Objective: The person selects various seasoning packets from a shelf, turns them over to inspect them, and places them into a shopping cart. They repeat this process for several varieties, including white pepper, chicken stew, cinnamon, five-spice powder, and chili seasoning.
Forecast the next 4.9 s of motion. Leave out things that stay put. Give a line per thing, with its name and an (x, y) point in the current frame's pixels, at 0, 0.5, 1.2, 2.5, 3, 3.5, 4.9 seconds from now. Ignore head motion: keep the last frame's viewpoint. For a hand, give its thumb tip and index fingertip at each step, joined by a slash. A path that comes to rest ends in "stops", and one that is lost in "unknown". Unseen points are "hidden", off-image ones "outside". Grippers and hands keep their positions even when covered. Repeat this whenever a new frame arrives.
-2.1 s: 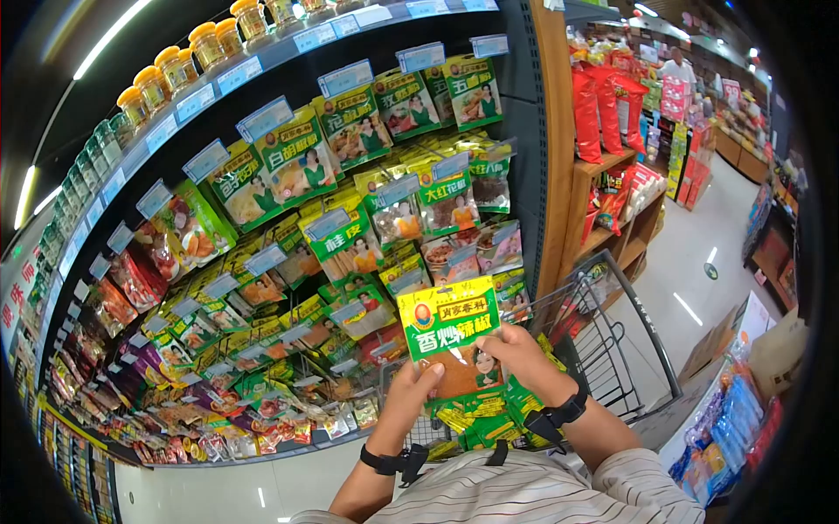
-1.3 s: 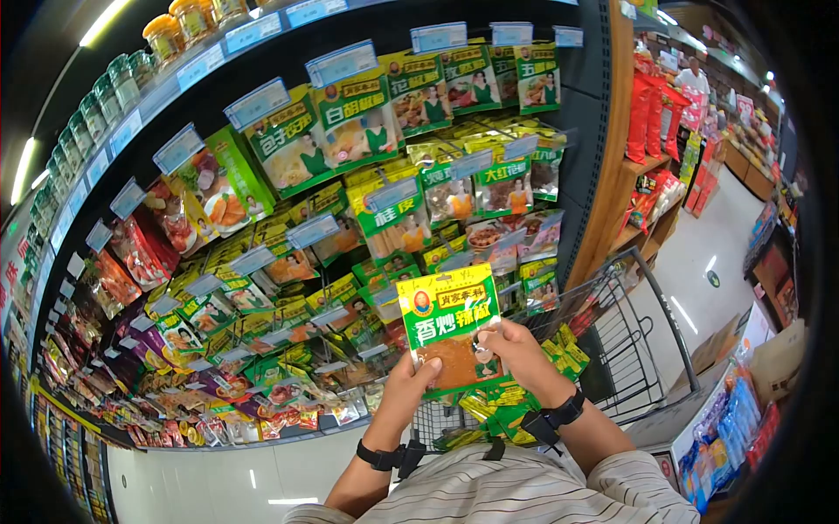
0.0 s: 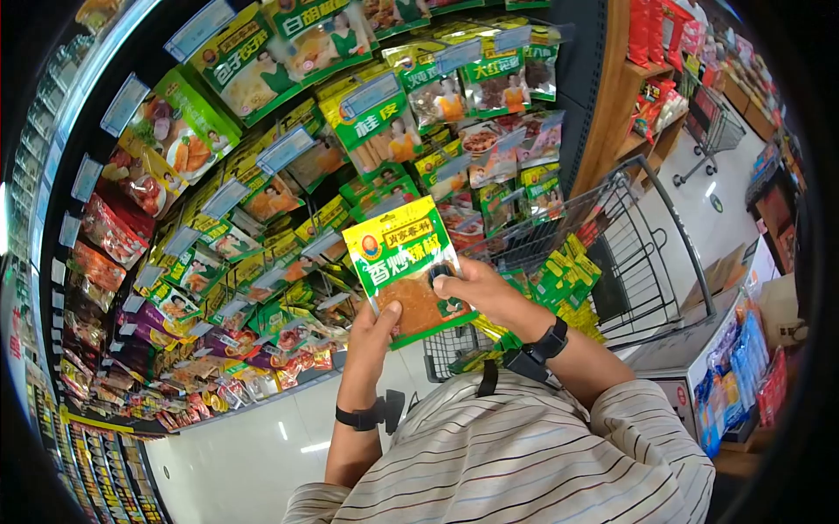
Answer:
green and yellow chili seasoning packet: (409, 270) (514, 233) (585, 209) (557, 196) (476, 206) (391, 264) (336, 310)
left hand: (395, 305)/(397, 293) (487, 269)/(458, 245) (577, 245)/(555, 230) (559, 242)/(547, 227) (473, 265)/(464, 249) (387, 310)/(390, 301) (323, 335)/(336, 322)
right hand: (438, 282)/(429, 279) (540, 251)/(532, 247) (609, 227)/(598, 223) (595, 219)/(580, 214) (531, 239)/(512, 227) (427, 298)/(415, 279) (357, 344)/(357, 327)

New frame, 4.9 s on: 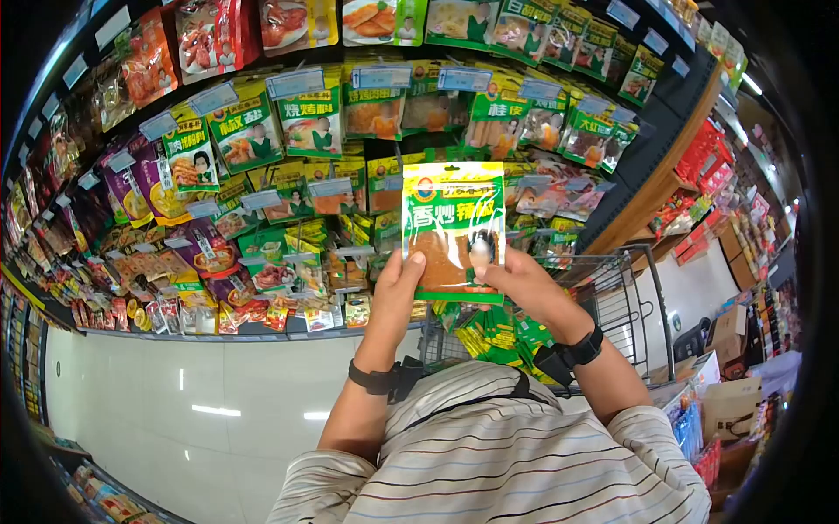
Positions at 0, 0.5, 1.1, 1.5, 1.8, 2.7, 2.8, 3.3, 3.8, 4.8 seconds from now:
green and yellow chili seasoning packet: (452, 232) (470, 261) (482, 263) (484, 267) (484, 268) (463, 265) (456, 267) (421, 256) (364, 240) (347, 231)
left hand: (417, 254)/(424, 250) (437, 276)/(442, 279) (455, 283)/(458, 279) (454, 286)/(456, 282) (456, 282)/(457, 281) (440, 281)/(440, 288) (434, 280)/(435, 287) (398, 273)/(401, 276) (348, 258)/(352, 260) (331, 249)/(336, 250)
right hand: (478, 267)/(466, 256) (489, 295)/(476, 293) (504, 296)/(493, 297) (505, 296)/(492, 299) (503, 294)/(491, 301) (483, 288)/(474, 298) (476, 290)/(467, 298) (456, 286)/(447, 293) (443, 288)/(433, 295) (426, 285)/(419, 295)

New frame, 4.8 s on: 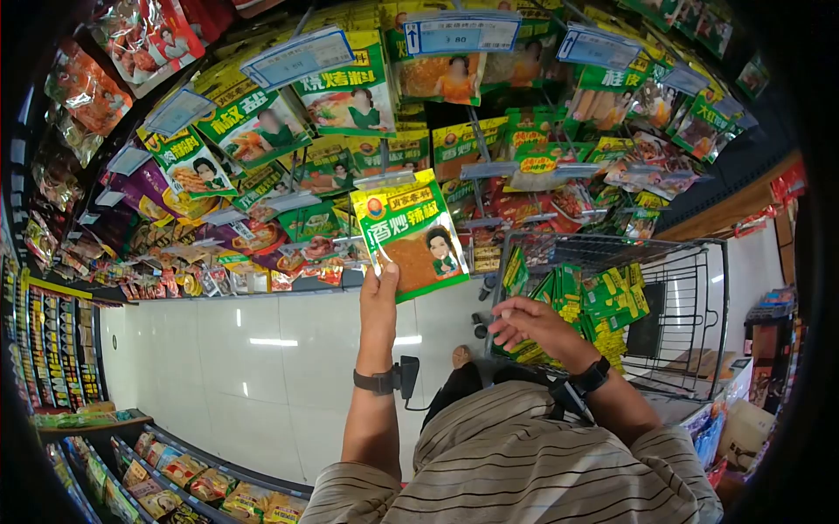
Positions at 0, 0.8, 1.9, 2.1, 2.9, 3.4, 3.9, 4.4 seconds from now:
green and yellow chili seasoning packet: (410, 236) (419, 272) (492, 282) (524, 282) (678, 265) (695, 180) (720, 184) (783, 226)
left hand: (392, 265)/(397, 259) (397, 306)/(400, 295) (467, 322)/(466, 310) (506, 315)/(501, 298) (662, 279)/(655, 272) (693, 183)/(682, 173) (716, 184)/(708, 186) (780, 231)/(776, 231)
right hand: (508, 313)/(497, 317) (496, 313)/(484, 315) (527, 329)/(522, 334) (553, 327)/(549, 334) (688, 308)/(674, 299) (714, 295)/(701, 291) (719, 295)/(707, 292) (719, 297)/(709, 294)

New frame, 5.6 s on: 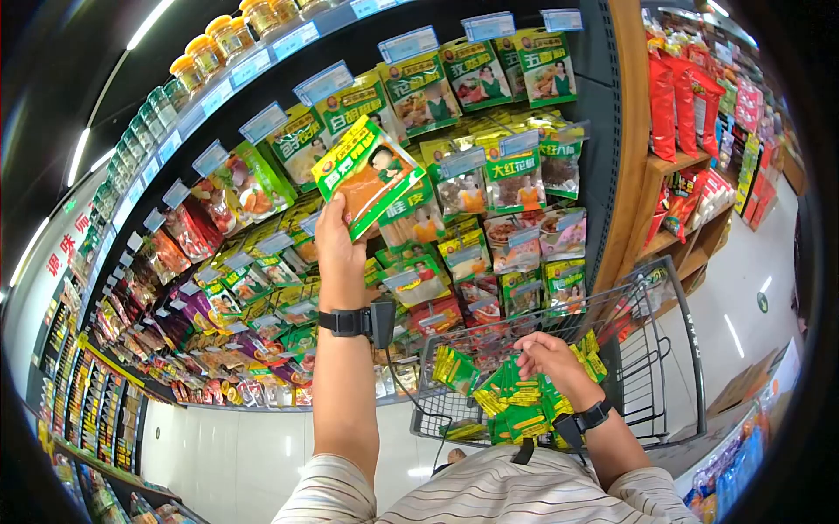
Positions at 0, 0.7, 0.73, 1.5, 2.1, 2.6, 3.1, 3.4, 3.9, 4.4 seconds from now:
green and yellow chili seasoning packet: (367, 176) (378, 240) (392, 258) (457, 372) (460, 387) (446, 372) (467, 387) (457, 400) (450, 411) (457, 418)
left hand: (336, 194)/(348, 193) (342, 264)/(351, 260) (355, 277)/(363, 273) (423, 360)/(430, 356) (447, 370)/(452, 375) (444, 367)/(445, 370) (465, 385)/(463, 388) (452, 406)/(448, 406) (446, 415)/(441, 420) (447, 409)/(431, 405)
right hand: (529, 343)/(519, 348) (498, 344)/(488, 352) (499, 342)/(488, 351) (477, 368)/(474, 371) (489, 385)/(488, 386) (571, 366)/(568, 366) (587, 370)/(585, 374) (599, 370)/(599, 373) (584, 363)/(584, 365) (572, 361)/(573, 361)

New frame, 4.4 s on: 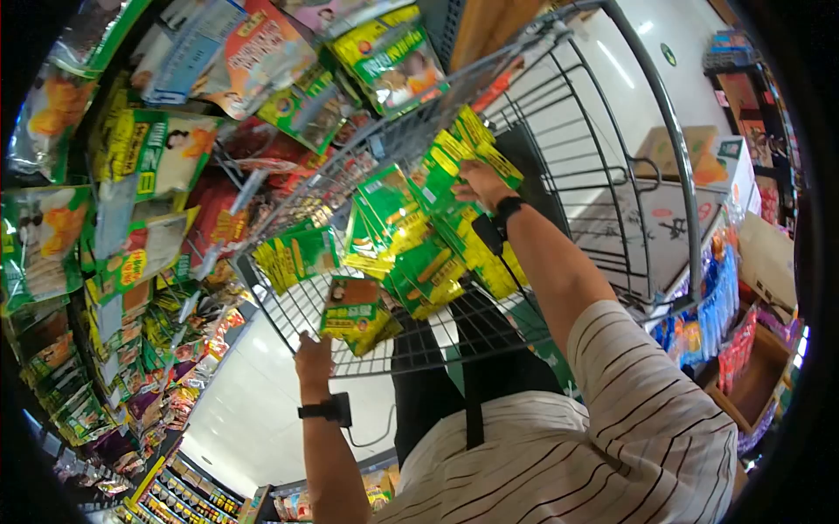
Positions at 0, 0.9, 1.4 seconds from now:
left hand: (326, 336)/(306, 334) (355, 333)/(340, 320) (384, 327)/(334, 293)
right hand: (458, 170)/(457, 164) (432, 175)/(429, 172) (398, 323)/(374, 303)

